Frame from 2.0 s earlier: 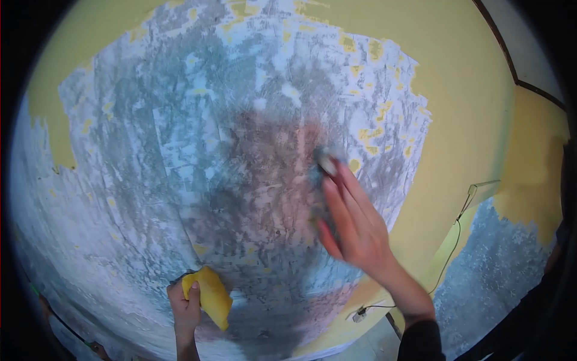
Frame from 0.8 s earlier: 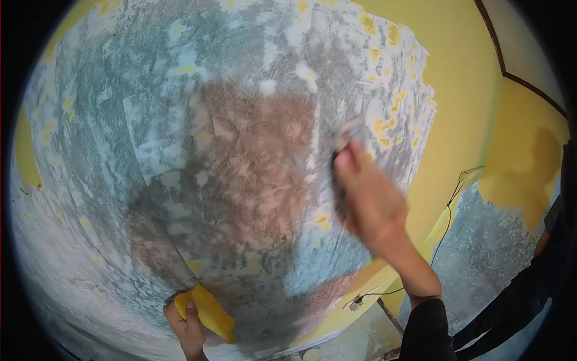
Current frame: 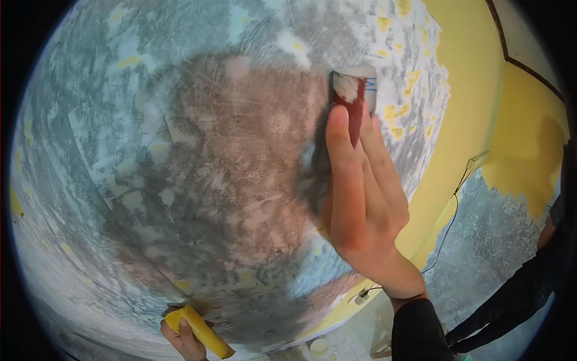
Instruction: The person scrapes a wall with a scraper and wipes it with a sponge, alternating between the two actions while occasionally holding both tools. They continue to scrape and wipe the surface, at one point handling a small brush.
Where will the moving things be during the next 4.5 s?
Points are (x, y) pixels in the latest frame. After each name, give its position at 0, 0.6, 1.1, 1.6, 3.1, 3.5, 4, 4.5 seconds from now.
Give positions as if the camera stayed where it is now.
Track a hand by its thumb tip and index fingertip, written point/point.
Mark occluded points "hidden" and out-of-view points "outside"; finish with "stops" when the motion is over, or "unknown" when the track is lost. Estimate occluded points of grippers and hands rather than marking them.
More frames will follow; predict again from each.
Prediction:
yellow sponge: (202, 330) (200, 331) (170, 351) (184, 320) (182, 331) (145, 330) outside hidden
reddish-brown folded sandpaper scraper: (354, 97) (338, 169) (395, 266) (380, 100) (294, 3) (327, 69) (241, 84) (347, 22)
left hand: (174, 315)/(174, 309) (174, 314)/(184, 316) (142, 341)/(150, 310) (172, 322)/(170, 291) (174, 333)/(157, 311) (139, 334)/(121, 317) outside/(215, 360) outside
right hand: (346, 151)/(343, 125) (360, 206)/(342, 186) (401, 281)/(402, 267) (384, 154)/(379, 123) (333, 87)/(305, 42) (354, 123)/(333, 82) (308, 112)/(265, 73) (353, 81)/(323, 46)

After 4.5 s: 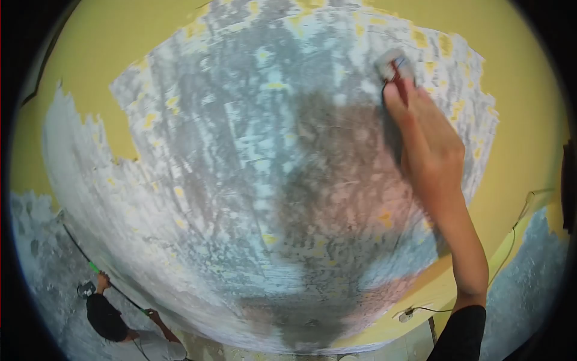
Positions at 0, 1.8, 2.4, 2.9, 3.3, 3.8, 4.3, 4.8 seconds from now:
yellow sponge: hidden (317, 248) (313, 259) (370, 65) (372, 295) (324, 281) (319, 273) (311, 264)
reddish-brown folded sandpaper scraper: (397, 75) hidden (361, 355) (356, 355) (353, 354) (353, 352) (361, 352) (351, 354)
left hand: outside/(251, 357) (314, 250)/(308, 243) (310, 258)/(305, 250) (383, 90)/(392, 55) (365, 312)/(376, 303) (321, 277)/(329, 265) (322, 278)/(323, 268) (315, 277)/(325, 274)
right hand: (404, 112)/(383, 92) outside outside/(358, 360) outside (351, 356)/(351, 354) (351, 357)/(352, 355) (361, 355)/(361, 354) (351, 355)/(349, 354)

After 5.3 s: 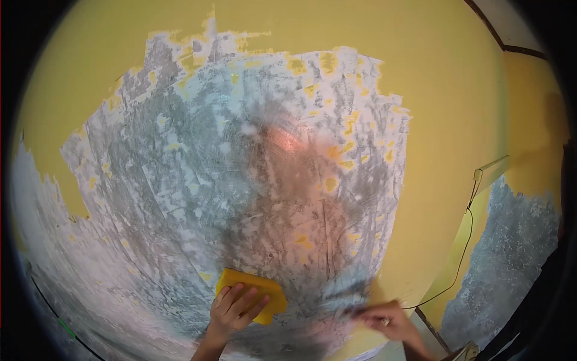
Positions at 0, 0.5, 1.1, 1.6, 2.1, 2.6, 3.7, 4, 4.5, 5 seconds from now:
yellow sponge: (252, 292) (242, 302) (245, 300) (248, 302) (248, 304) stops
reddish-brown folded sandpaper scraper: (359, 314) (374, 179) (328, 195) (319, 162) (323, 203) (325, 163) (322, 160) (327, 201) (315, 192) (320, 205)
left hand: (258, 301)/(266, 298) (253, 309)/(252, 313) (254, 307)/(255, 307) (251, 313)/(250, 312) (248, 314)/(247, 312) (250, 312)/(249, 312) (247, 311)/(245, 308) (242, 313)/(240, 310) (246, 310)/(242, 307) (246, 309)/(242, 305)
right hand: (364, 323)/(357, 318) (350, 224)/(369, 182) (303, 242)/(320, 197) (287, 223)/(307, 177) (297, 244)/(312, 202) (296, 220)/(311, 173) (298, 222)/(311, 177) (304, 246)/(315, 206) (294, 239)/(311, 194) (301, 247)/(308, 210)

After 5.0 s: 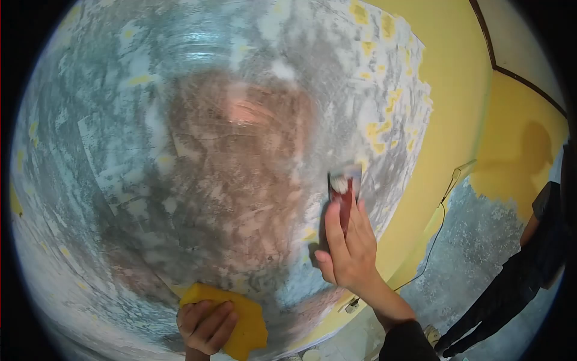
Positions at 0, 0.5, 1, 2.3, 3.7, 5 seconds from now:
yellow sponge: (230, 316) (231, 317) (232, 320) (352, 245) (203, 334) (205, 334)
reddish-brown folded sandpaper scraper: (343, 194) (357, 171) (367, 175) (386, 298) (342, 305) (343, 290)
left hand: (233, 321)/(228, 318) (231, 319)/(228, 314) (233, 325)/(223, 321) (348, 262)/(364, 237) (193, 337)/(187, 328) (196, 337)/(195, 332)
right hand: (316, 247)/(328, 199) (329, 239)/(339, 186) (334, 225)/(352, 176) (404, 317)/(387, 293) (361, 317)/(346, 299) (328, 329)/(338, 295)

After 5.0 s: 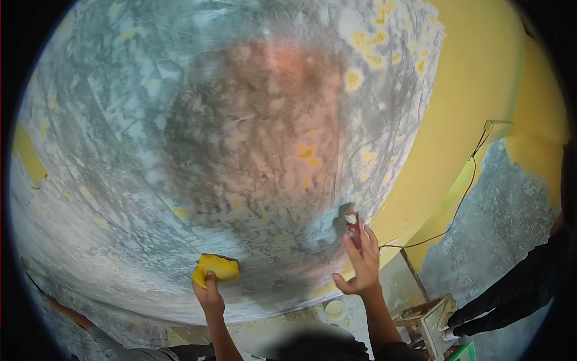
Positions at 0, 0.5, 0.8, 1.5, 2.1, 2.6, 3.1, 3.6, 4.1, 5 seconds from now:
yellow sponge: (216, 269) (217, 269) (217, 270) (218, 271) (218, 272) (214, 276) stops
reddish-brown folded sandpaper scraper: (353, 229) (304, 188) (304, 180) (312, 194) (281, 198) (386, 188) (378, 175) (375, 180) (368, 186) (370, 192)
left hand: (206, 272)/(208, 267) (208, 274)/(210, 268) (209, 273)/(207, 267) (209, 275)/(209, 269) (209, 274)/(207, 269) (205, 276)/(200, 268) stops
right hand: (334, 271)/(347, 234) (281, 239)/(293, 192) (280, 234)/(293, 184) (289, 239)/(303, 194) (281, 243)/(272, 206) (349, 216)/(378, 187) (336, 205)/(360, 174) (341, 209)/(356, 179) (337, 214)/(353, 184) (345, 214)/(356, 184)

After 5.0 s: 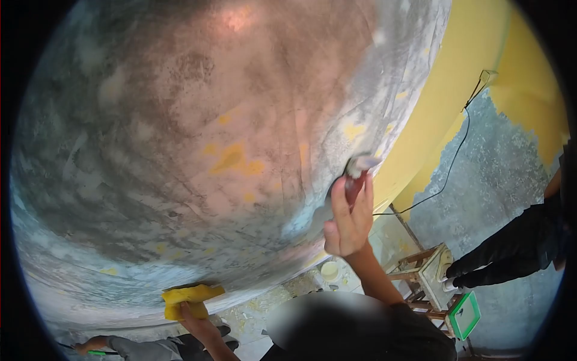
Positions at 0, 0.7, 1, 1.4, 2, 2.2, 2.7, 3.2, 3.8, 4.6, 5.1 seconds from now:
yellow sponge: (189, 299) (189, 299) (189, 298) (191, 298) (190, 300) (189, 300) (189, 299) (188, 296) (228, 325) (316, 293) (355, 131)
reddish-brown folded sandpaper scraper: (358, 177) (377, 131) (371, 164) (360, 160) (362, 168) (370, 114) (341, 179) (336, 230) (341, 252) (385, 241) (386, 241)
left hand: (179, 302)/(173, 292) (177, 302)/(171, 294) (177, 302)/(172, 293) (178, 302)/(172, 294) (179, 304)/(173, 294) (179, 303)/(173, 294) (177, 303)/(172, 293) (178, 303)/(172, 292) (234, 323)/(186, 311) (308, 300)/(309, 289) (358, 159)/(397, 114)
right hand: (324, 214)/(335, 168) (341, 199)/(350, 143) (341, 201)/(352, 166) (341, 168)/(331, 152) (347, 170)/(335, 156) (352, 154)/(339, 133) (335, 177)/(319, 174) (341, 256)/(332, 241) (360, 264)/(350, 240) (411, 252)/(395, 231) (411, 253)/(395, 232)

